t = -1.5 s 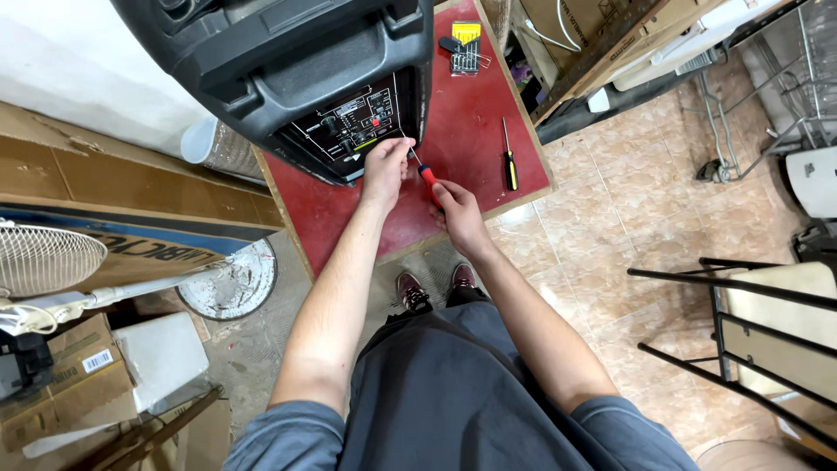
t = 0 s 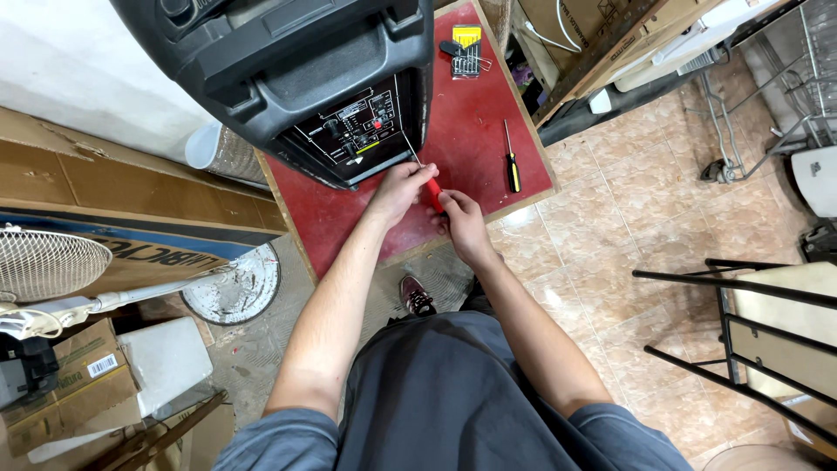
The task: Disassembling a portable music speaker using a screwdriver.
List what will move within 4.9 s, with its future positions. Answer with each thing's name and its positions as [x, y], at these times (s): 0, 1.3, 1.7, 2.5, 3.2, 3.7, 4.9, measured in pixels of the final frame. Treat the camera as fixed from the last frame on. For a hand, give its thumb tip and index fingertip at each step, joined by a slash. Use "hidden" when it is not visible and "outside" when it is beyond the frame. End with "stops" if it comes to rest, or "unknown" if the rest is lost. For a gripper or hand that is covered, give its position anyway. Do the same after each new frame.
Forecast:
right hand: [442, 190]/[434, 194] [443, 187]/[440, 184] [423, 204]/[440, 187] [427, 206]/[450, 187] [451, 188]/[436, 194] [430, 197]/[443, 190] [444, 191]/[436, 190]

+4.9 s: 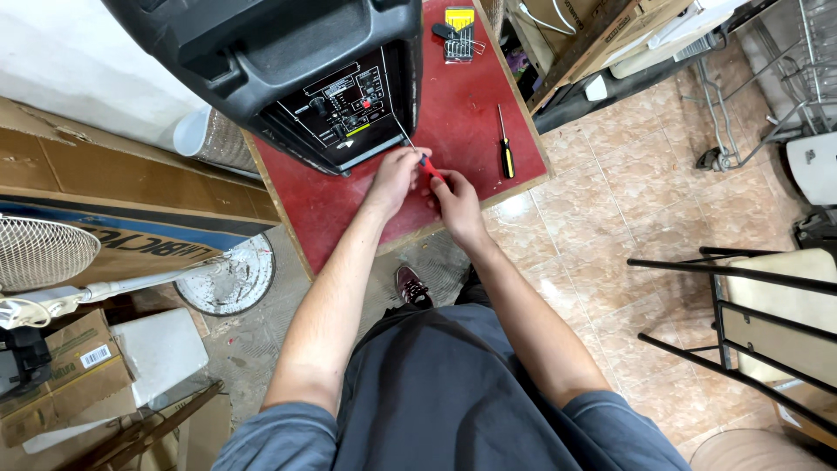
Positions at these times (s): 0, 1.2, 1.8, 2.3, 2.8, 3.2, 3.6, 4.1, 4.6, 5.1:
red and blue screwdriver: [426, 165] [420, 165] [442, 175] [460, 180] [465, 184] [483, 156] [501, 137] [502, 131] [512, 133] [512, 145]
left hand: [426, 152]/[432, 153] [393, 113]/[404, 114] [397, 117]/[401, 117] [390, 128]/[403, 144] [439, 159]/[438, 166] [454, 159]/[453, 160] [465, 151]/[465, 149] [466, 146]/[469, 143] [476, 136]/[471, 134] [490, 141]/[492, 138]
right hand: [437, 177]/[429, 176] [415, 178]/[426, 158] [438, 189]/[449, 173] [450, 190]/[457, 178] [453, 188]/[454, 185] [472, 163]/[471, 160] [492, 145]/[490, 143] [496, 139]/[496, 140] [504, 140]/[506, 143] [498, 157]/[514, 154]

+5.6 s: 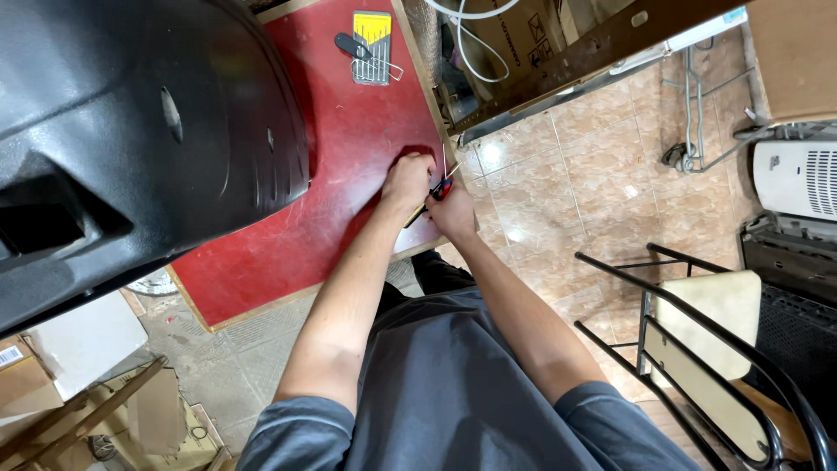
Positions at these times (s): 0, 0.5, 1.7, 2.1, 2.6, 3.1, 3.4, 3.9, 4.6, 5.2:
red and blue screwdriver: [446, 184] [449, 187] [456, 191] [460, 194] [446, 192] [339, 234] [274, 271] [247, 273] [223, 281] [209, 281]
left hand: [431, 170]/[434, 170] [418, 189]/[437, 172] [413, 187]/[412, 182] [425, 175]/[425, 171] [411, 173]/[414, 167] [314, 204]/[326, 191] [244, 240]/[247, 224] [217, 244]/[218, 226] [192, 254]/[194, 232] [178, 256]/[182, 233]
right hand: [426, 194]/[441, 193] [421, 198]/[437, 199] [429, 205]/[440, 205] [435, 204]/[445, 207] [429, 198]/[439, 199] [328, 240]/[342, 241] [263, 289]/[276, 288] [242, 289]/[244, 285] [223, 296]/[216, 297] [210, 293]/[202, 296]

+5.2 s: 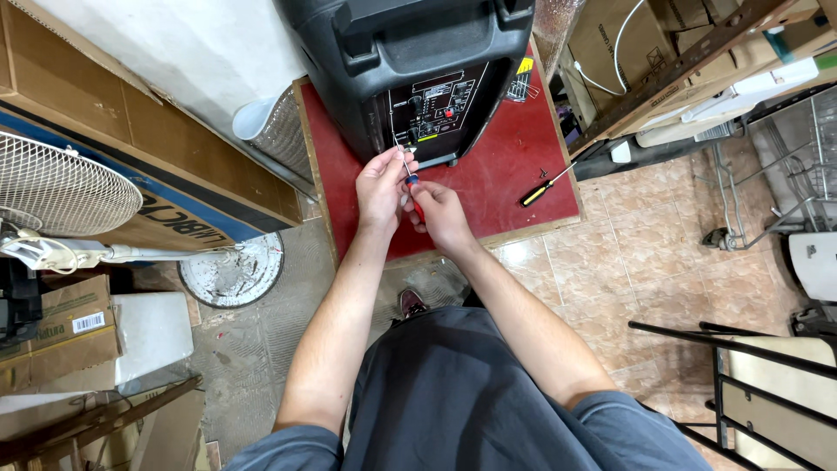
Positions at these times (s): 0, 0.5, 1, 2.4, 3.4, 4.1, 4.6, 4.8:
red and blue screwdriver: [412, 181] [412, 171] [408, 192] [406, 195] [410, 186] [408, 191] stops
left hand: [402, 153]/[399, 145] [410, 157]/[406, 149] [404, 170]/[403, 154] [414, 177]/[403, 157] [405, 172]/[399, 148] [401, 180]/[400, 153] [407, 177]/[400, 154] [406, 174]/[402, 157]
right hand: [417, 184]/[404, 191] [414, 183]/[422, 162] [423, 190]/[419, 188] [397, 223]/[417, 199] [417, 211]/[412, 211] [412, 217]/[412, 209] [421, 209]/[411, 206] [411, 218]/[412, 204]

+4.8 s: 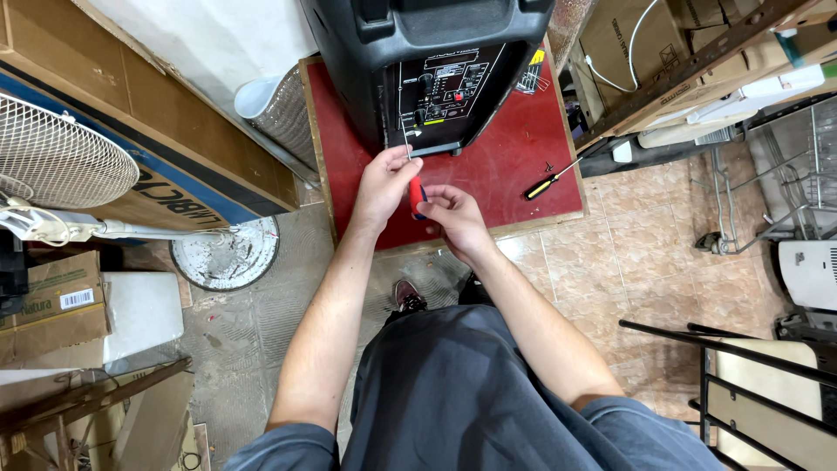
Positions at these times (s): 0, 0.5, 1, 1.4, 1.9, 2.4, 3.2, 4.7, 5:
red and blue screwdriver: [415, 184] [417, 182] [420, 183] [417, 187] [419, 182] [423, 181] [440, 188] [588, 216] [588, 212]
left hand: [414, 161]/[410, 144] [420, 167]/[413, 147] [425, 167]/[415, 162] [417, 170]/[415, 152] [418, 169]/[415, 143] [427, 163]/[415, 149] [406, 127]/[414, 130] [543, 172]/[543, 173] [543, 173]/[542, 173]
right hand: [418, 206]/[419, 192] [428, 202]/[416, 200] [420, 202]/[429, 192] [421, 206]/[417, 196] [426, 202]/[417, 195] [431, 192]/[419, 192] [457, 202]/[446, 199] [607, 229]/[592, 228] [607, 224]/[593, 224]

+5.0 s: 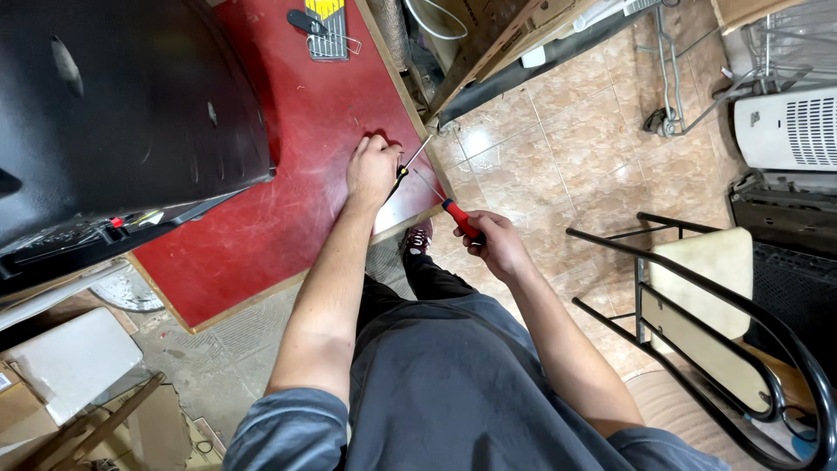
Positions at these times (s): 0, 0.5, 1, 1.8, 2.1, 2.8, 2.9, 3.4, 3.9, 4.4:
red and blue screwdriver: [449, 205] [381, 201] [186, 274] [123, 302] [119, 298] [123, 288] [124, 286] [94, 313] [115, 308] [115, 315]
left hand: [399, 153]/[398, 152] [330, 170]/[337, 160] [124, 246]/[128, 229] [65, 252]/[74, 229] [58, 252]/[68, 230] [75, 257]/[86, 231] [72, 258]/[83, 232] [81, 282]/[101, 252] [85, 301]/[96, 251] [99, 295]/[126, 257]
right hand: [469, 218]/[458, 218] [402, 214]/[390, 211] [215, 289]/[207, 286] [119, 330]/[113, 337] [121, 323]/[107, 330] [129, 307]/[121, 307] [126, 311]/[130, 304] [96, 354]/[74, 340] [150, 334]/[152, 330] [127, 346]/[102, 335]

